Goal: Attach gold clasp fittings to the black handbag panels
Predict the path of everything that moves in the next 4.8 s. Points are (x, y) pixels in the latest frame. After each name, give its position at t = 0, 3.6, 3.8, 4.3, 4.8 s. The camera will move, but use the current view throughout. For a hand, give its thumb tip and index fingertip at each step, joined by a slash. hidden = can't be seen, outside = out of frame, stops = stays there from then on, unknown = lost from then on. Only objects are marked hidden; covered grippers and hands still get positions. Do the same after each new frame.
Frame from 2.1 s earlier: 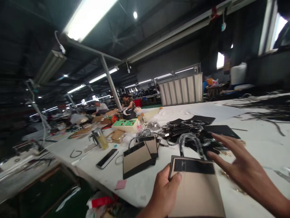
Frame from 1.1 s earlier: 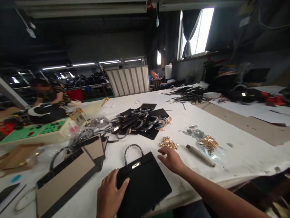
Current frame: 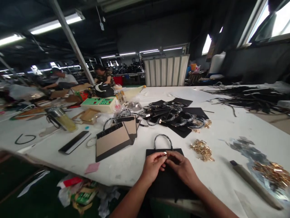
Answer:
black handbag panel with handle: (169, 174) (164, 173) (164, 176) (162, 176) (165, 172)
gold turn-lock clasp: (165, 155) (165, 162) (167, 158) (164, 158) (159, 164)
left hand: (166, 157)/(166, 154) (157, 161)/(149, 147) (153, 156)/(143, 146) (157, 160)/(142, 147) (150, 150)/(158, 157)
right hand: (167, 159)/(164, 156) (167, 162)/(167, 163) (169, 155)/(167, 158) (166, 154)/(165, 157) (161, 162)/(158, 164)

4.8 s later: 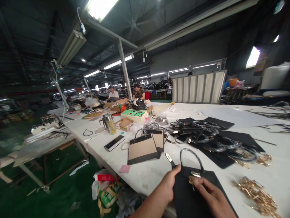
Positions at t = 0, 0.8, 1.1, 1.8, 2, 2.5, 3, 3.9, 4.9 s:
black handbag panel with handle: (199, 197) (198, 195) (198, 196) (202, 202) (203, 201) (211, 210) (205, 202) (209, 203) (208, 201)
gold turn-lock clasp: (192, 183) hidden hidden hidden hidden hidden hidden (213, 190) (206, 185)
left hand: (180, 166)/(189, 177) (182, 168)/(189, 175) (181, 171)/(186, 177) (181, 170)/(186, 176) (184, 168)/(190, 174) (184, 172)/(191, 178) (184, 173)/(186, 177) (187, 171)/(191, 176) (187, 171)/(190, 174)
right hand: (195, 182)/(191, 184) (192, 177)/(193, 172) (196, 174)/(195, 173) (201, 186)/(202, 188) (200, 188)/(201, 192) (198, 189)/(197, 186) (200, 179)/(201, 179) (211, 181)/(210, 181) (209, 182)/(205, 177)

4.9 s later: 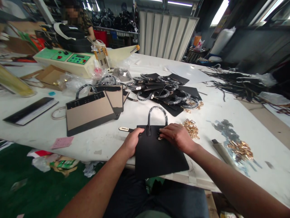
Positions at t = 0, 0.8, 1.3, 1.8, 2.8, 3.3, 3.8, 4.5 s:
black handbag panel with handle: (159, 150) (158, 152) (158, 152) (159, 154) (159, 155) (158, 154) (158, 156) (161, 165)
gold turn-lock clasp: (159, 138) (160, 142) (160, 143) (160, 143) (160, 146) (158, 146) (158, 144) (166, 153)
right hand: (162, 136)/(159, 131) (161, 136)/(157, 133) (160, 137)/(157, 135) (159, 139)/(157, 139) (161, 140)/(157, 139) (159, 138)/(157, 138) (158, 140)/(157, 140) (169, 143)/(184, 122)

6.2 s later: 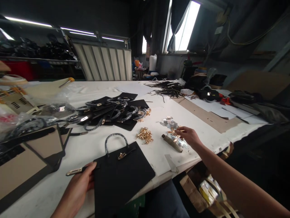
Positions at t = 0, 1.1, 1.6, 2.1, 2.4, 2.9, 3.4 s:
black handbag panel with handle: (122, 176) (122, 176) (125, 178) (124, 182) stops
gold turn-lock clasp: (121, 156) (122, 156) (122, 158) (117, 164) hidden hidden hidden
gold strap loop fitting: (176, 130) hidden hidden (122, 163) (107, 173) (105, 173) (102, 177)
left hand: (99, 165)/(99, 165) (98, 166)/(98, 164) (97, 168)/(96, 169) (94, 175)/(96, 177) (95, 174)/(98, 174) (96, 174)/(98, 171) (97, 174)/(98, 172)
right hand: (175, 131)/(176, 132) (165, 132)/(163, 131) unknown

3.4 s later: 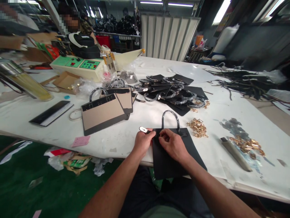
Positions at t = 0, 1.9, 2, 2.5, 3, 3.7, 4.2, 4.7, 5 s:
black handbag panel with handle: (177, 152) (184, 149) (183, 149) (178, 150) (179, 147) (178, 150) (172, 145) (180, 154) (177, 154)
gold turn-lock clasp: hidden (179, 132) (178, 132) (176, 131) (174, 130) (171, 133) (168, 140) (169, 139) (169, 136)
gold strap loop fitting: (160, 137) (167, 140) (166, 140) (164, 139) (163, 138) (158, 140) (156, 149) (157, 149) (158, 146)
gold strap loop fitting: hidden hidden (244, 138) (185, 129) (187, 123) stops
left hand: (156, 133)/(154, 132) (167, 130)/(163, 124) (176, 134)/(174, 129) (179, 125)/(176, 126) (183, 117)/(180, 120) (178, 124)/(172, 127) (180, 140)/(175, 132) (182, 126)/(175, 130) (177, 125)/(173, 128)

